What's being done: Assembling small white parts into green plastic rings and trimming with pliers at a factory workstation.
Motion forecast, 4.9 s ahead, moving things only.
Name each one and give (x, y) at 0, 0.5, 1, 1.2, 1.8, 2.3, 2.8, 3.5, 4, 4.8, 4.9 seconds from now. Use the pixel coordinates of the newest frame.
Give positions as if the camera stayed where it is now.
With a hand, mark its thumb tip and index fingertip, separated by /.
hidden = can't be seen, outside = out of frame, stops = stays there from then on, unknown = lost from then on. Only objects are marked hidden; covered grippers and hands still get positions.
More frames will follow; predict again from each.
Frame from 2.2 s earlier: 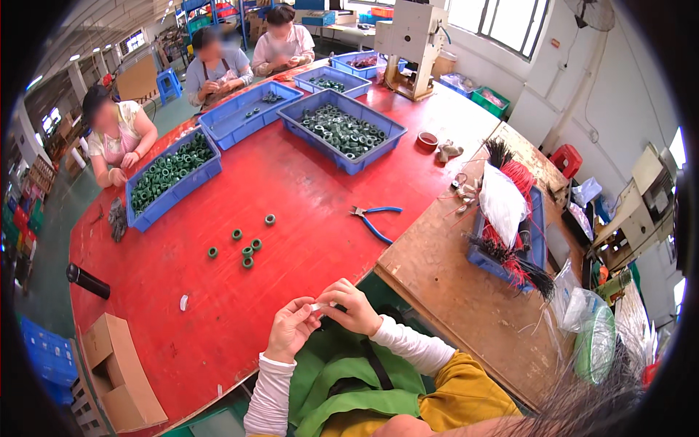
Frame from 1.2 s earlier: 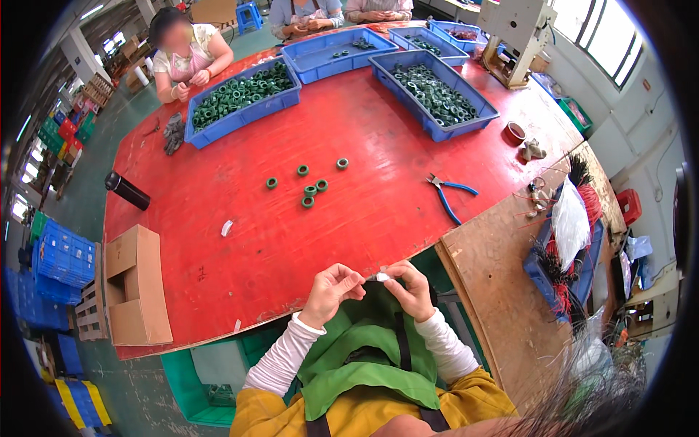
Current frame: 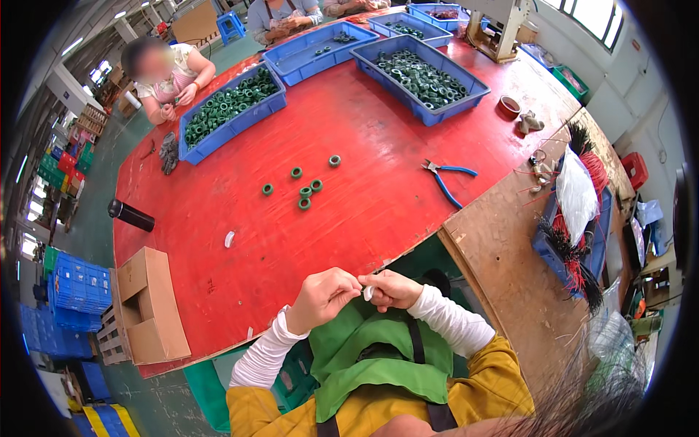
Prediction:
green plastic ring: (296, 173) (296, 173) (296, 173) (296, 173) (346, 260) (359, 287) (362, 295) (360, 301) (361, 303) (345, 311) (346, 311)
small white plastic strip: (368, 293) (364, 276) (360, 261) (359, 255) hidden hidden hidden (371, 301) (369, 303) (356, 302) (357, 300)
left hand: (361, 293)/(351, 290) (353, 291)/(347, 286) (342, 286)/(336, 280) (302, 197)/(301, 192) (338, 255)/(348, 253) (354, 280)/(365, 274) (360, 292)/(369, 283) (365, 305)/(365, 286) (365, 306)/(361, 292) (340, 310)/(344, 300) (339, 311)/(344, 302)
right hand: (365, 274)/(376, 292) (359, 277)/(348, 280) (356, 281)/(355, 289) (364, 254)/(364, 260) (367, 266)/(372, 261) (375, 295)/(381, 286) (379, 303)/(379, 292) (377, 294)/(377, 296) (378, 295)/(371, 294) (365, 308)/(359, 299) (370, 303)/(363, 294)

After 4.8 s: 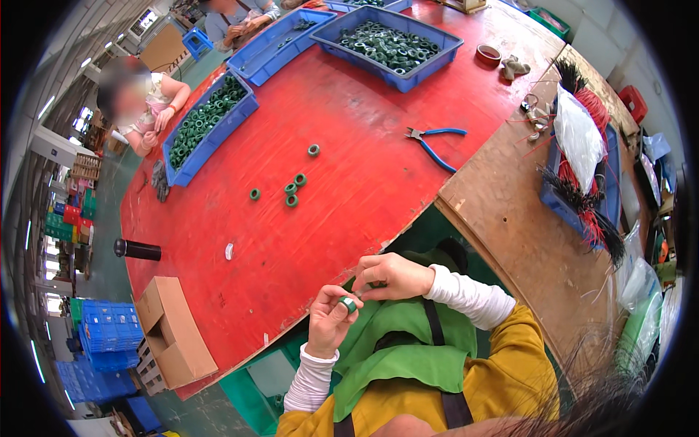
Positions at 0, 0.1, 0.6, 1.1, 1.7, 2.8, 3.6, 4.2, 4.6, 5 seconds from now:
green plastic ring: (346, 305) (348, 305) (351, 295) (346, 277) (344, 270) (347, 265) (346, 277) (347, 281) (353, 287) (358, 288)
small white plastic strip: (359, 293) (359, 290) (355, 281) (354, 287) (361, 278) (358, 287) (362, 256) (367, 274) (366, 262) (366, 268)
left hand: (342, 305)/(346, 292) (342, 306)/(347, 294) (342, 297)/(346, 285) (342, 283)/(342, 273) (341, 274)/(341, 264) (347, 272)/(345, 265) (354, 279)/(349, 271) (352, 282)/(352, 273) (358, 289)/(357, 279) (360, 292)/(360, 283)
right hand: (371, 297)/(362, 289) (373, 291)/(365, 283) (364, 283)/(357, 272) (369, 281)/(367, 265) (371, 264)/(372, 252) (362, 280)/(361, 279) (363, 259)/(361, 249) (369, 277)/(369, 266) (368, 268)/(369, 255) (368, 273)/(364, 263)

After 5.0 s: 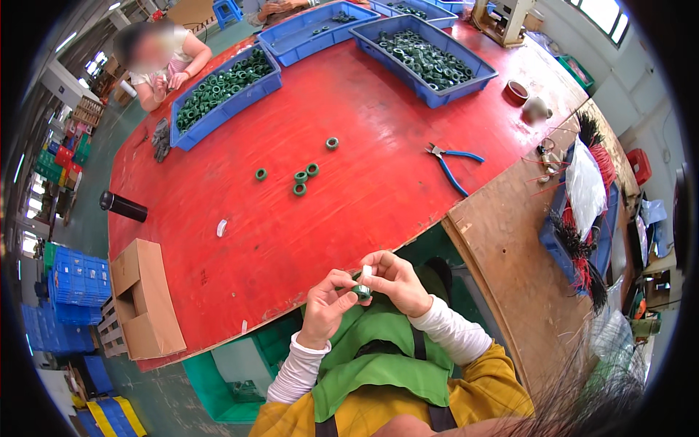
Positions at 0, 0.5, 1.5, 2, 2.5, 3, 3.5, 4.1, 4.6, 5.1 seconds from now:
green plastic ring: (362, 292) (359, 286) (356, 281) (352, 269) (359, 284) (363, 296) (356, 285) (355, 280) (358, 281) (360, 295)
small white plastic strip: (367, 272) (361, 286) (359, 291) (362, 288) (370, 265) (361, 288) (357, 296) (371, 277) (382, 273) (362, 276)
left hand: (357, 295)/(359, 287) (352, 292)/(353, 280) (348, 282)/(353, 277) (342, 271)/(347, 266) (353, 285)/(358, 278) (354, 294)/(357, 289) (348, 287)/(353, 279) (347, 278)/(350, 276) (350, 283)/(352, 276) (354, 294)/(359, 288)
right hand: (368, 278)/(366, 268) (368, 290)/(361, 273) (364, 294)/(362, 281) (360, 291)/(363, 283) (371, 268)/(375, 260) (368, 284)/(364, 276) (367, 290)/(370, 277) (364, 283)/(370, 273) (373, 283)/(382, 269) (363, 280)/(367, 269)

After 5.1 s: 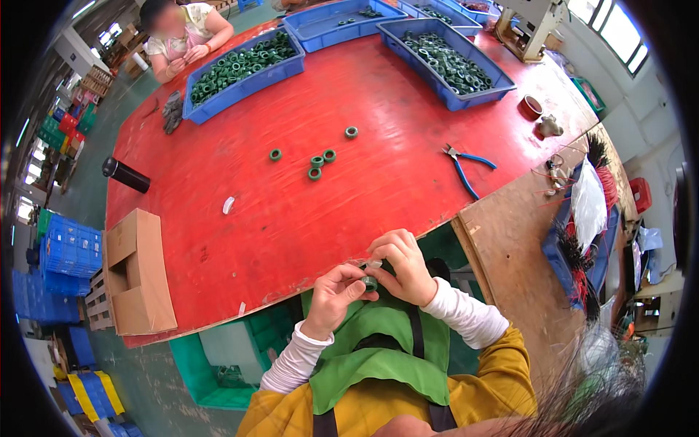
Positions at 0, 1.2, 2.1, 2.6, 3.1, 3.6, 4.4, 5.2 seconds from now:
green plastic ring: (369, 284) (338, 293) (357, 259) (363, 267) (368, 277) (364, 270) (363, 261) (369, 264)
small white plastic strip: (374, 264) (341, 306) (368, 287) (389, 247) (372, 263) (364, 275) (365, 276) (398, 241)
left hand: (363, 282)/(368, 277) (330, 296)/(337, 287) (345, 260)/(348, 254) (353, 267)/(359, 260) (360, 275)/(367, 268) (355, 272)/(359, 265) (355, 264)/(361, 256) (360, 264)/(364, 257)
right hand: (373, 269)/(379, 258) (351, 290)/(344, 277) (366, 287)/(374, 280) (391, 249)/(394, 239) (373, 259)/(379, 253) (377, 272)/(370, 264) (369, 276)/(370, 266) (392, 250)/(396, 241)

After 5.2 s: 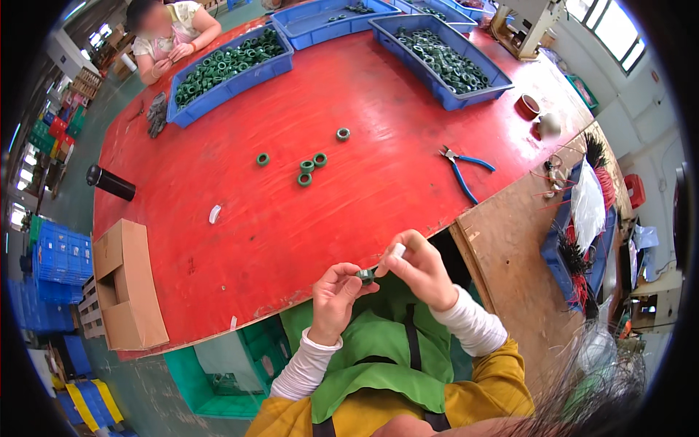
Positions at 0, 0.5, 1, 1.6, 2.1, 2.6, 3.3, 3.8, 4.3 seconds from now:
green plastic ring: (365, 276) (365, 288) (370, 286) (364, 277) (361, 277) (359, 269) (363, 286) (351, 284) (353, 291)
small white plastic strip: (395, 252) (368, 269) (369, 275) (364, 289) (364, 293) (381, 285) (366, 265) (364, 280) (370, 278)
left hand: (355, 277)/(359, 268) (358, 289)/(363, 281) (357, 285)/(363, 277) (356, 278)/(362, 270) (356, 277)/(360, 270) (349, 270)/(352, 264) (353, 286)/(359, 277) (338, 280)/(347, 272) (339, 281)/(354, 278)
right hand: (389, 262)/(393, 252) (368, 273)/(372, 261) (376, 273)/(368, 266) (378, 283)/(377, 266) (371, 294)/(374, 287) (382, 287)/(389, 278) (369, 262)/(367, 265) (367, 290)/(356, 270) (376, 286)/(369, 275)

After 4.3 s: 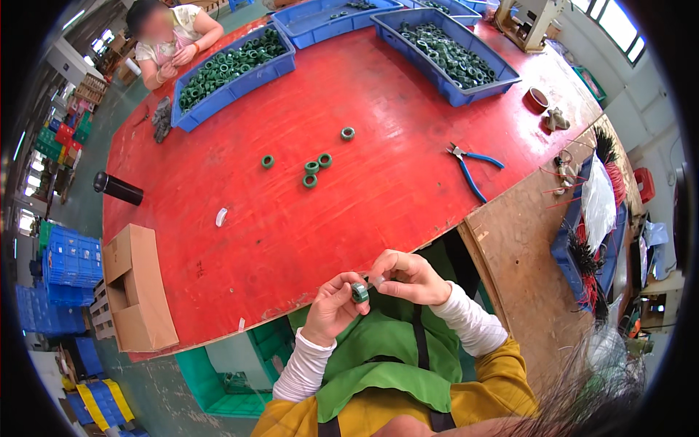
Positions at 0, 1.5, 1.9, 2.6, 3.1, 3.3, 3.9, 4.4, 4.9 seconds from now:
green plastic ring: (359, 293) (366, 271) (365, 268) (367, 266) (371, 277) (369, 273) (364, 268) (365, 260) (369, 274)
small white plastic strip: (376, 281) (364, 280) (376, 281) (379, 255) (371, 268) (371, 280) (368, 277) (370, 280) (376, 252)
left hand: (344, 283)/(360, 280) (355, 272)/(362, 265) (359, 269)/(363, 262) (360, 268)/(364, 261) (359, 272)/(365, 264) (360, 273)/(366, 265) (357, 269)/(361, 265) (352, 261)/(355, 257) (357, 272)/(364, 265)
right hand: (382, 288)/(375, 278) (382, 281)/(384, 263) (377, 284)/(378, 275) (382, 254)/(385, 248) (378, 268)/(376, 260) (380, 275)/(375, 270) (371, 280)/(373, 270) (371, 281)/(376, 276) (377, 258)/(377, 252)

